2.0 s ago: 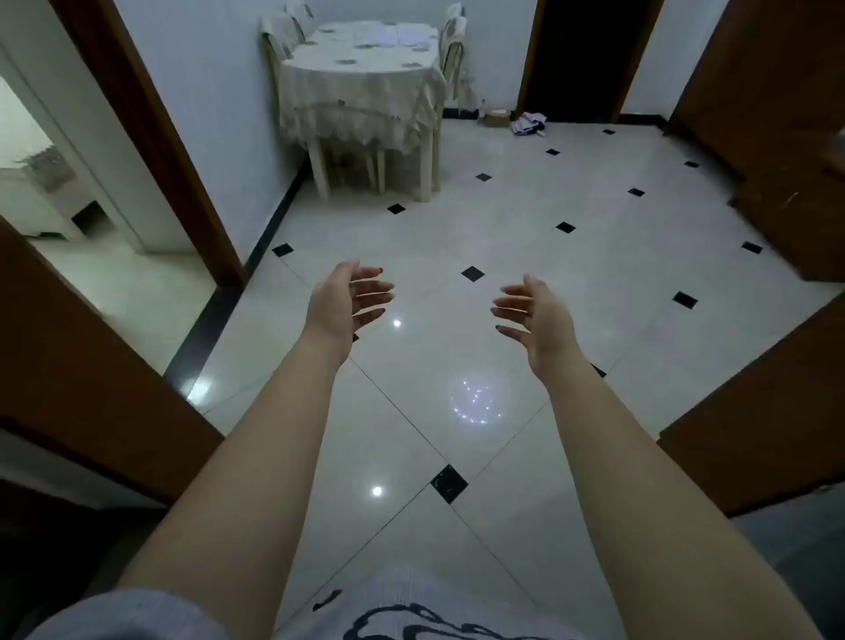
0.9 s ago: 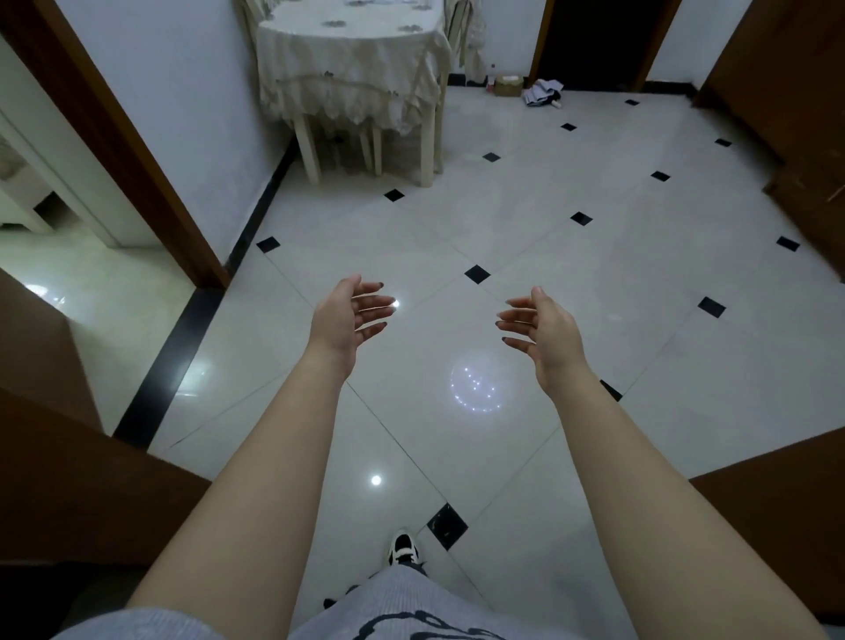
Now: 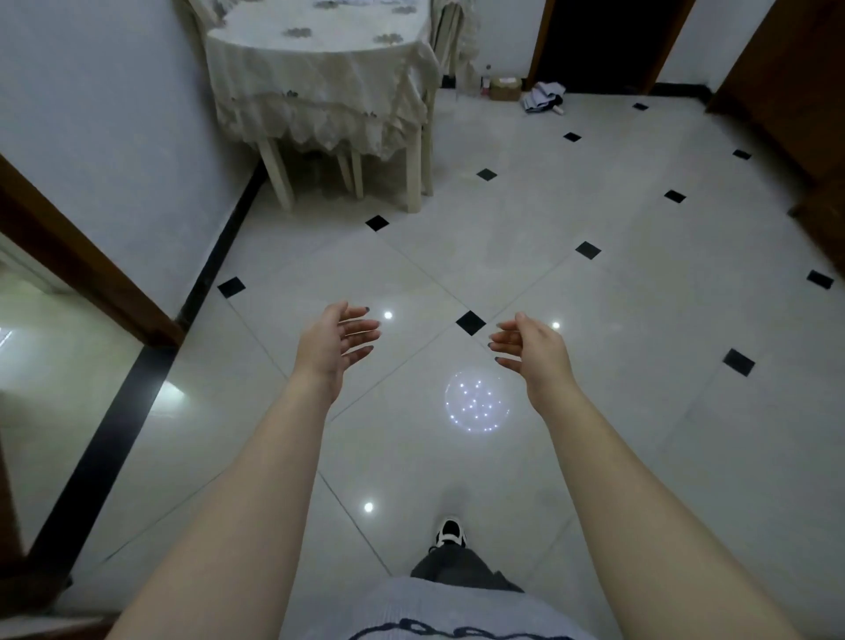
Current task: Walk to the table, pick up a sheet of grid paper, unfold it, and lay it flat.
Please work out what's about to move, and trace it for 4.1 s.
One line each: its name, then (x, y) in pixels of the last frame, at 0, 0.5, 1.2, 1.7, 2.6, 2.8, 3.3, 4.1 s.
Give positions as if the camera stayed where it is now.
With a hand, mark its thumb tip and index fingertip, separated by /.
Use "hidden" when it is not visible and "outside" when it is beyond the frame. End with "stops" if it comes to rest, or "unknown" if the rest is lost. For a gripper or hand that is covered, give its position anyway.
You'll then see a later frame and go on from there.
left hand: (346, 304)/(368, 312) (366, 219)/(384, 227) (332, 120)/(346, 127) (342, 97)/(354, 103) (358, 41)/(367, 51) (353, 26)/(361, 31) (350, 2)/(359, 7) outside
right hand: (519, 316)/(499, 330) (496, 227)/(483, 237) (422, 127)/(414, 133) (421, 103)/(414, 109) (419, 54)/(413, 56) (409, 37)/(403, 39) (402, 11)/(397, 15) outside

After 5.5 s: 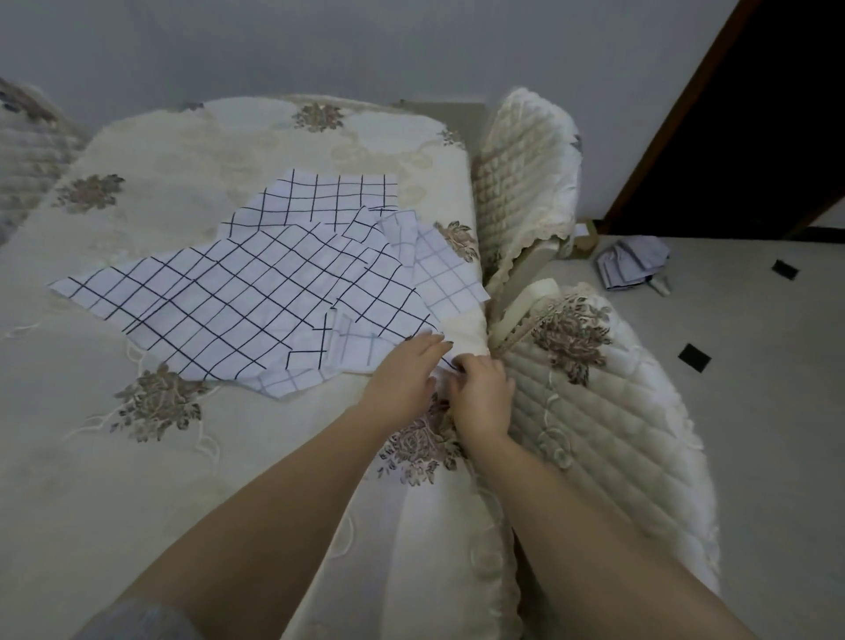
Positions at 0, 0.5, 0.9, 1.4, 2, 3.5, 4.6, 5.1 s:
white grid-patterned sheet: (376, 301) (377, 295) (408, 353) (393, 374) (249, 426) (248, 572) outside outside
left hand: (429, 373)/(446, 340) (439, 344)/(441, 347) (412, 319)/(416, 316) (261, 330)/(285, 318) outside outside outside outside
right hand: (457, 372)/(453, 357) (455, 347)/(450, 349) (484, 324)/(472, 332) (527, 289)/(512, 299) (474, 271)/(467, 306) (447, 439)/(441, 460) outside (403, 557)/(401, 502)

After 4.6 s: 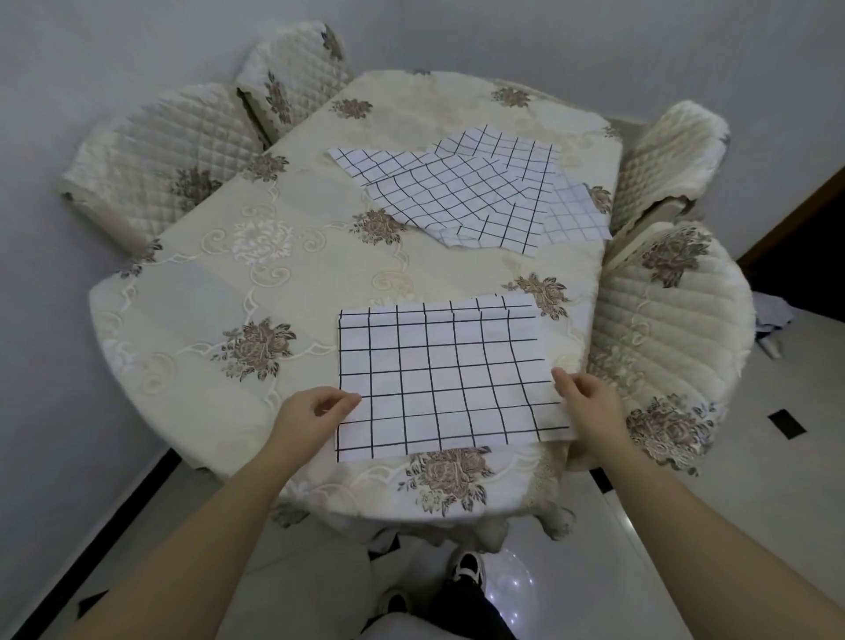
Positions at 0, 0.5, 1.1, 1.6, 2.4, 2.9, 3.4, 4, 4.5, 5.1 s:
white grid-patterned sheet: (446, 379) (450, 376) (447, 376) (452, 318) (451, 217) (495, 225) (541, 251) (598, 272) (595, 211) (600, 224)
left hand: (361, 397)/(357, 403) (396, 338)/(383, 308) (381, 326)/(379, 326) (381, 264)/(379, 266) (363, 193)/(358, 198) (401, 226)/(398, 233) (418, 268)/(419, 275) (481, 310)/(479, 310) (511, 262)/(522, 255) (518, 274)/(516, 271)
right hand: (552, 370)/(552, 388) (520, 328)/(526, 303) (505, 314)/(506, 316) (519, 249)/(518, 252) (536, 163)/(539, 167) (541, 147)/(539, 152) (562, 141)/(558, 148) (597, 152)/(598, 150) (572, 124)/(568, 125) (578, 136)/(575, 137)

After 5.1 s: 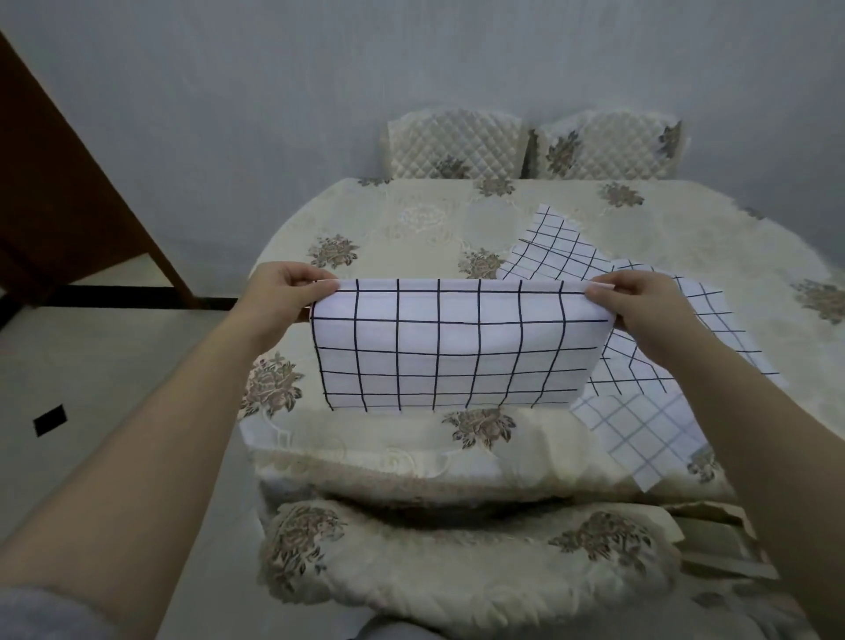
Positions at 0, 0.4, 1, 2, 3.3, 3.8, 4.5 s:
white grid-patterned sheet: (456, 344) (450, 407) (448, 408) (440, 395) stops
left hand: (335, 285)/(338, 284) (352, 334)/(352, 334) (363, 334)/(362, 334) (436, 361)/(430, 343) (408, 412)/(381, 379) (379, 379)/(361, 363) (233, 409)/(244, 406)
right hand: (587, 292)/(583, 289) (548, 338)/(547, 340) (530, 333)/(529, 336) (441, 358)/(443, 339) (468, 411)/(490, 377) (509, 389)/(516, 376) (383, 375)/(372, 381)

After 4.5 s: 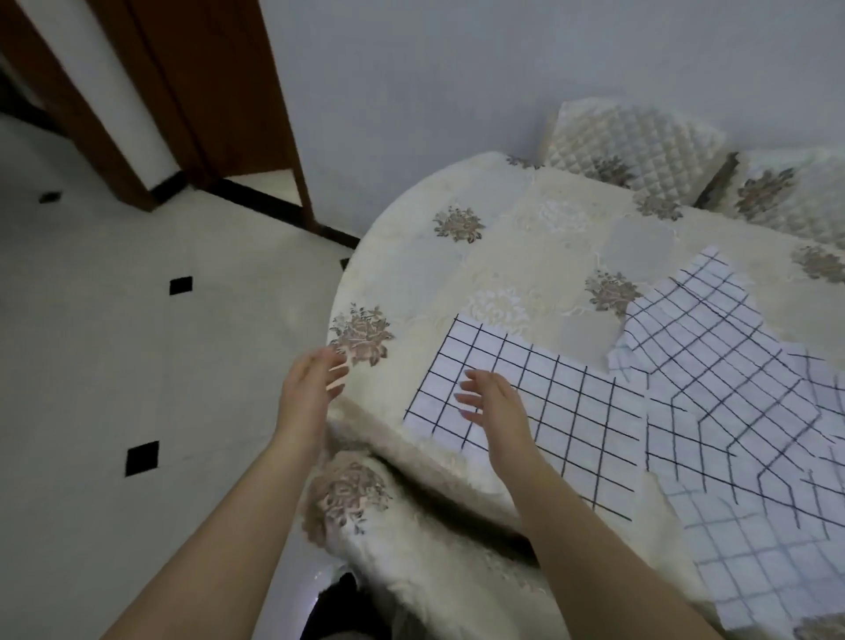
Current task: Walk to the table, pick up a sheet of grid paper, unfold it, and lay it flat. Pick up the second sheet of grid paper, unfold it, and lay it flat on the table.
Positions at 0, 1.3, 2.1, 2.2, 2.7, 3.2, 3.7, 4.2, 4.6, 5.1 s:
left hand: (330, 349)/(339, 349) (68, 275)/(82, 274) (249, 126)/(258, 134) (272, 124)/(281, 133) (384, 106)/(384, 107) (448, 155)/(451, 164) (507, 170)/(507, 181) (562, 191)/(563, 200) (602, 244)/(615, 255) (606, 291)/(634, 302)
right hand: (476, 374)/(462, 374) (196, 269)/(195, 273) (302, 155)/(296, 157) (321, 154)/(314, 153) (397, 142)/(395, 144) (431, 199)/(434, 200) (478, 219)/(484, 217) (532, 243)/(537, 239) (585, 275)/(593, 281) (608, 295)/(634, 312)

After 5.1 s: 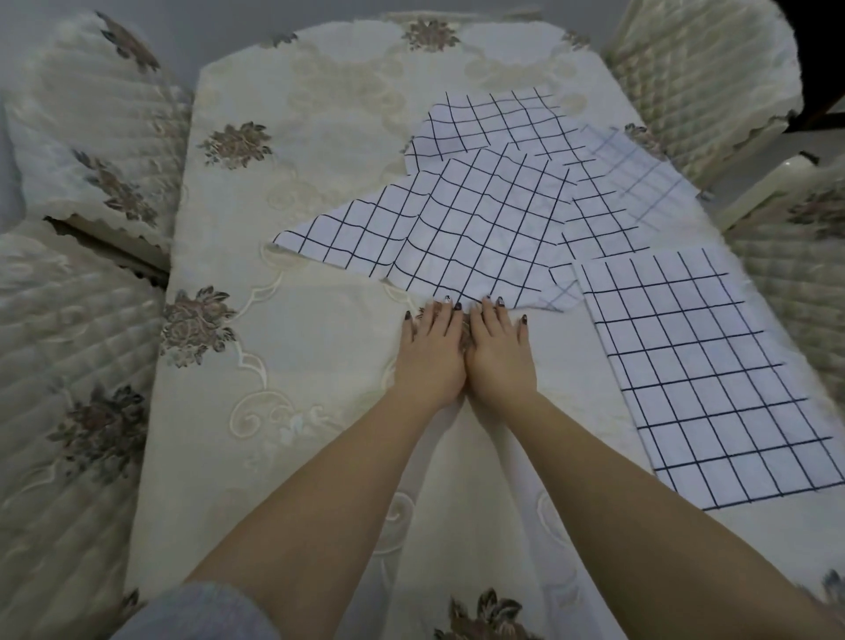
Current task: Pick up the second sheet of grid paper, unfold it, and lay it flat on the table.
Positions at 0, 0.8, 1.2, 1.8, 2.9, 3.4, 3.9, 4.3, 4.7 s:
white grid-patterned sheet: (456, 234) (442, 310) (448, 371) (437, 427) (443, 425) (420, 462) (408, 494) (405, 482) (406, 449)
left hand: (461, 339)/(456, 303) (436, 456)/(434, 404) (417, 532)/(411, 472) (421, 573)/(403, 502) (446, 564)/(403, 497) (387, 584)/(346, 520) (350, 602)/(320, 541) (336, 518)/(310, 456) (342, 459)/(324, 394)
right hand: (470, 334)/(477, 299) (441, 451)/(442, 404) (415, 556)/(422, 485) (501, 543)/(481, 480) (559, 554)/(540, 485) (523, 613)/(507, 575) outside (490, 523)/(495, 465) (464, 453)/(475, 385)

